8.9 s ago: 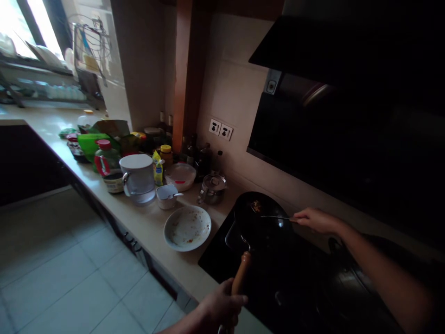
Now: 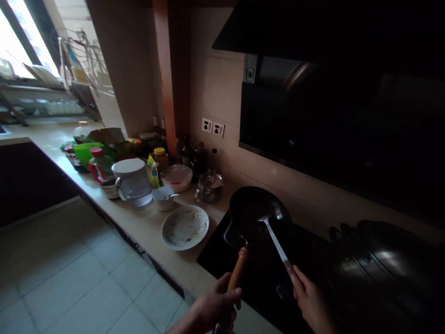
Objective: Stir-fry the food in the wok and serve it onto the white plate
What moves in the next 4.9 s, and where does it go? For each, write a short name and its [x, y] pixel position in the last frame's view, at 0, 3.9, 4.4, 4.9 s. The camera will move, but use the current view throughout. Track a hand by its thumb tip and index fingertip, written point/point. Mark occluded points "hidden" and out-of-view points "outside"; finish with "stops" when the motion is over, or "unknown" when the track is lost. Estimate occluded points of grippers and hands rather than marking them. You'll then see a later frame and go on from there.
metal spatula with wooden handle: [279, 248] hidden [295, 211] [293, 221]

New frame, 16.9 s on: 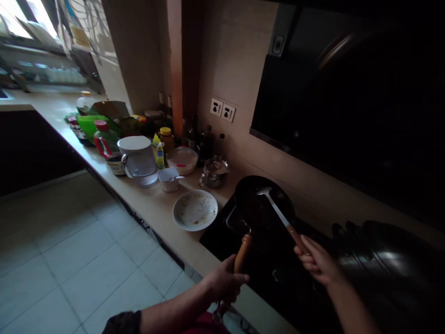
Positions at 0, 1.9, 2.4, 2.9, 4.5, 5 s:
metal spatula with wooden handle: hidden [276, 234] [300, 229] [273, 224] [302, 203] [308, 220]
white plate: [195, 210] hidden hidden [198, 208] [250, 198] [227, 192]
brown stir-fried food: [259, 212] [259, 212] hidden hidden [248, 196] [226, 192]

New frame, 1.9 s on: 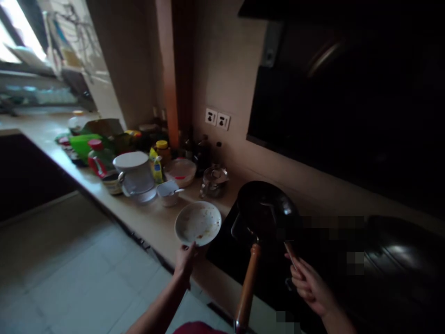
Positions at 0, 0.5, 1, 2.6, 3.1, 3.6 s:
metal spatula with wooden handle: [285, 240] [310, 233] [280, 230] [309, 207] [315, 222] [309, 224]
white plate: hidden hidden [203, 221] [256, 206] [231, 202] [216, 206]
brown stir-fried food: [261, 221] hidden hidden [253, 203] [230, 201] [215, 204]
right hand: [295, 260]/[287, 257] [338, 238]/[334, 245] [294, 246]/[285, 243] [364, 260]/[345, 230] [341, 227]/[329, 228] [340, 228]/[336, 234]

